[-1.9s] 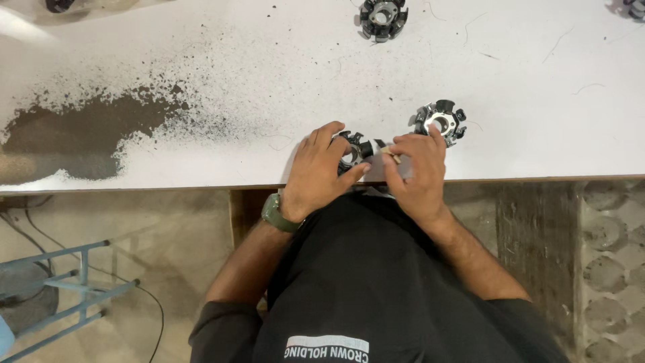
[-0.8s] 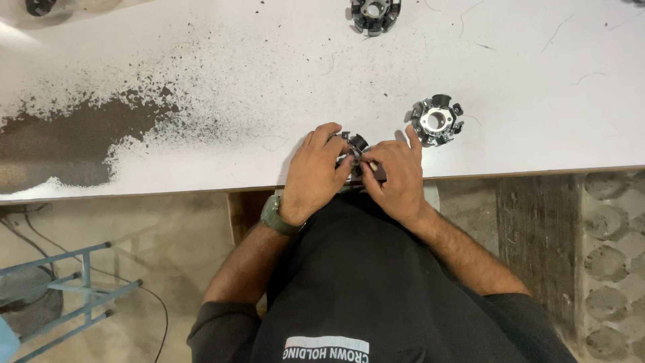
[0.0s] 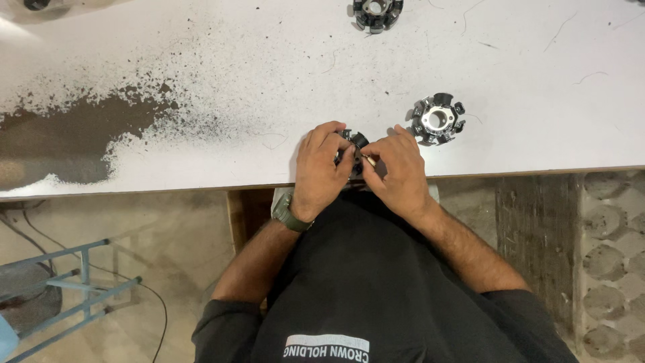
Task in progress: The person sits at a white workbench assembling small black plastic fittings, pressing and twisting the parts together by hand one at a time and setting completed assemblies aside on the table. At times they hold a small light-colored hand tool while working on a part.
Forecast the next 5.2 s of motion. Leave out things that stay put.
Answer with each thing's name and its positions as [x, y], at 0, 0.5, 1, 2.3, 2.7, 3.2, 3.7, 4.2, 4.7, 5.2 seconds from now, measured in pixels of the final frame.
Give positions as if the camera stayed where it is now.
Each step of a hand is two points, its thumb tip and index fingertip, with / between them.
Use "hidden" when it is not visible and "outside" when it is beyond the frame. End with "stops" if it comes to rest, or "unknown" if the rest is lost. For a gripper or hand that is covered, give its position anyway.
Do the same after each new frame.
black stator ring with metal hub: [351, 154] [348, 154] [348, 153] [346, 146] [349, 146] [354, 144] [360, 142] [360, 145] [366, 150] [363, 150]
small blade with taped handle: [369, 159] [370, 160] [368, 158] [367, 153] [374, 155] [374, 149] [382, 141] [386, 143] [385, 155] [382, 155]
left hand: [351, 149]/[347, 147] [349, 154]/[344, 152] [345, 157]/[344, 151] [343, 147]/[341, 142] [346, 148]/[344, 143] [347, 143]/[343, 138] [356, 141]/[348, 128] [347, 140]/[349, 132] [354, 142]/[355, 132] [347, 147]/[347, 142]
right hand: [364, 160]/[368, 152] [363, 160]/[366, 153] [363, 159]/[365, 149] [360, 153]/[362, 146] [366, 156]/[368, 148] [369, 149]/[369, 141] [375, 140]/[379, 133] [379, 144]/[383, 138] [376, 155]/[378, 146] [373, 155]/[375, 146]

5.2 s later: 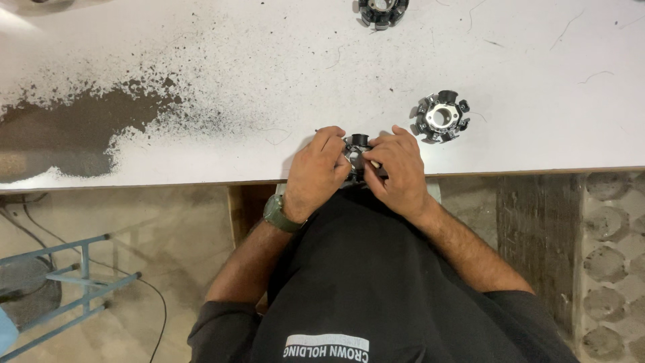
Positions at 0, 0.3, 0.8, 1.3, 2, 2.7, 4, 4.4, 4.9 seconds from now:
black stator ring with metal hub: [355, 157] [353, 157] [410, 146] [456, 110] [452, 115] stops
black stator ring with metal hub: [441, 116] [441, 116] [441, 116] [500, 74] [492, 82] stops
black stator ring with metal hub: [382, 7] [382, 7] [382, 7] [378, 102] [356, 146] stops
small blade with taped handle: [374, 163] [369, 163] [426, 148] [474, 112] [381, 148] [378, 157] stops
left hand: [339, 153]/[339, 148] [340, 156]/[340, 147] [398, 57]/outside [388, 129]/[404, 52] [355, 152]/[346, 142] [350, 148]/[348, 141] stops
right hand: [365, 162]/[366, 154] [361, 160]/[361, 153] [416, 145]/[419, 138] [463, 108]/[471, 104] [374, 148]/[378, 138] [371, 157]/[374, 147] stops

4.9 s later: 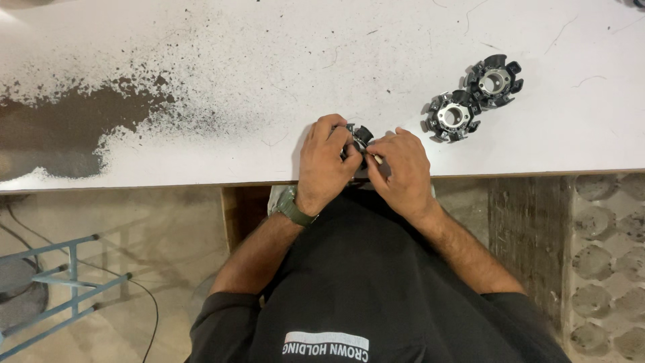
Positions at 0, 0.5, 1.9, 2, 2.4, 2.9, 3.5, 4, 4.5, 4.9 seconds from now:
black stator ring with metal hub: [494, 82] [494, 82] [494, 82] [494, 82] [494, 82] [494, 82] [494, 82] [494, 82] [494, 82] [539, 71]
black stator ring with metal hub: [354, 147] [352, 146] [353, 151] [353, 151] [355, 152] [356, 151] [354, 151] [364, 152] [461, 121] hidden
small blade with taped handle: [377, 158] [376, 151] [381, 146] [381, 146] [376, 153] [374, 154] [429, 143] [476, 133] [566, 126] [581, 127]
left hand: [350, 147]/[347, 142] [341, 138]/[337, 131] [347, 149]/[349, 139] [347, 143]/[349, 132] [345, 142]/[346, 133] [344, 142]/[345, 134] [340, 150]/[341, 137] [380, 173]/[367, 119] [463, 143]/[479, 92] [542, 98]/[575, 32]
right hand: [370, 156]/[372, 149] [370, 151]/[372, 143] [370, 145]/[374, 140] [371, 145]/[374, 140] [366, 154]/[369, 144] [363, 154]/[365, 142] [361, 151]/[361, 144] [478, 136]/[489, 131] [568, 120]/[585, 118] [585, 123]/[608, 123]

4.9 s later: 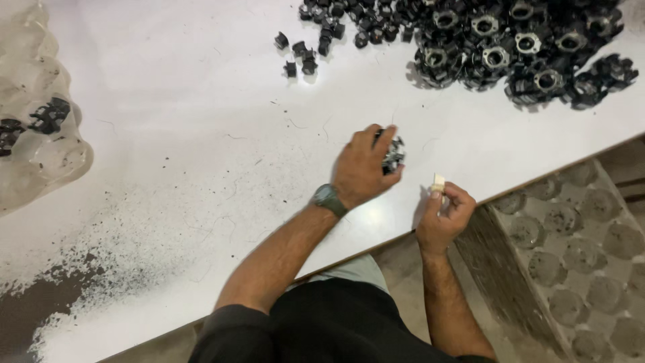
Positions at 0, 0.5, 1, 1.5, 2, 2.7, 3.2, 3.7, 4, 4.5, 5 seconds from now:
small blade with taped handle: [437, 185] [432, 169] [239, 186] [219, 221] [241, 201] [237, 216] [246, 209] [246, 218] [276, 229] [276, 272] [283, 269]
left hand: [403, 169]/[395, 122] [360, 165]/[351, 130] [161, 337]/[146, 318] [298, 293]/[301, 276] [271, 303]/[269, 287] [246, 322]/[258, 308] [243, 303]/[238, 289] [247, 286]/[248, 276] [219, 360]/[204, 354] outside outside
right hand: [438, 181]/[453, 176] [429, 166]/[436, 163] [233, 188]/[223, 167] [211, 225]/[212, 223] [234, 199]/[234, 199] [233, 219]/[235, 217] [242, 211]/[243, 208] [247, 223]/[248, 218] [278, 233]/[280, 227] [278, 276]/[276, 268] [286, 270]/[283, 266]

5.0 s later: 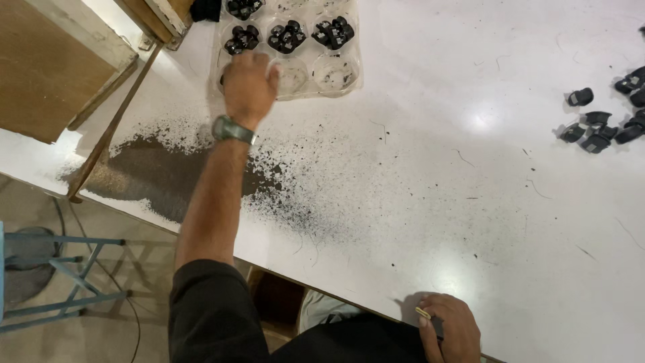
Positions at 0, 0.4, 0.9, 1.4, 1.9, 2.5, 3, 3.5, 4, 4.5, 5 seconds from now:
small blade with taped handle: [423, 313] [425, 313] [427, 316] [428, 318] [421, 321] [418, 319] [471, 321] [502, 315] [462, 314] [453, 300] [455, 299]
handful of small black bobbins: [235, 72] [248, 74] [251, 80] [253, 81] [253, 88] [268, 86] [451, 256] [435, 258] stops
small black bobbin: hidden hidden hidden hidden hidden hidden hidden [434, 288] [426, 309] [436, 316] [437, 310]
left hand: [288, 58]/[272, 49] [279, 71]/[249, 58] [290, 80]/[264, 63] [292, 78]/[262, 68] [286, 84]/[262, 73] [297, 59]/[277, 53] [461, 279]/[450, 249] [429, 315]/[417, 282] [432, 319]/[422, 299] [441, 337]/[441, 291] [430, 317]/[435, 300]
right hand: [425, 315]/[426, 310] [425, 315]/[427, 312] [428, 316]/[429, 316] [428, 315]/[430, 317] [422, 321]/[423, 320] [421, 321]/[420, 317] [470, 325]/[471, 318] [497, 327]/[513, 324] [464, 334]/[460, 324] [436, 326]/[446, 306] [432, 324]/[449, 305]

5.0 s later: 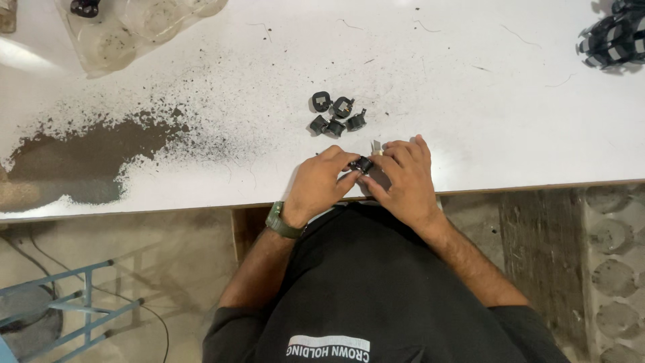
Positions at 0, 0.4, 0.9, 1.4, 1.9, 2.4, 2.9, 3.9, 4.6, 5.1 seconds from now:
small blade with taped handle: [377, 150] [378, 154] [384, 170] [376, 186] [377, 189] [379, 198] [376, 195] [374, 157] stops
left hand: [358, 173]/[359, 158] [368, 169]/[366, 160] [359, 185]/[355, 170] [354, 178]/[351, 170] [359, 182]/[360, 174] [353, 177]/[352, 171] stops
right hand: [366, 181]/[372, 157] [368, 180]/[375, 161] [379, 183]/[382, 176] [371, 186]/[374, 177] [369, 185]/[372, 178] [370, 191]/[373, 186] [368, 185]/[368, 181] [366, 187]/[369, 167] [363, 184]/[372, 168] [362, 189]/[368, 169]

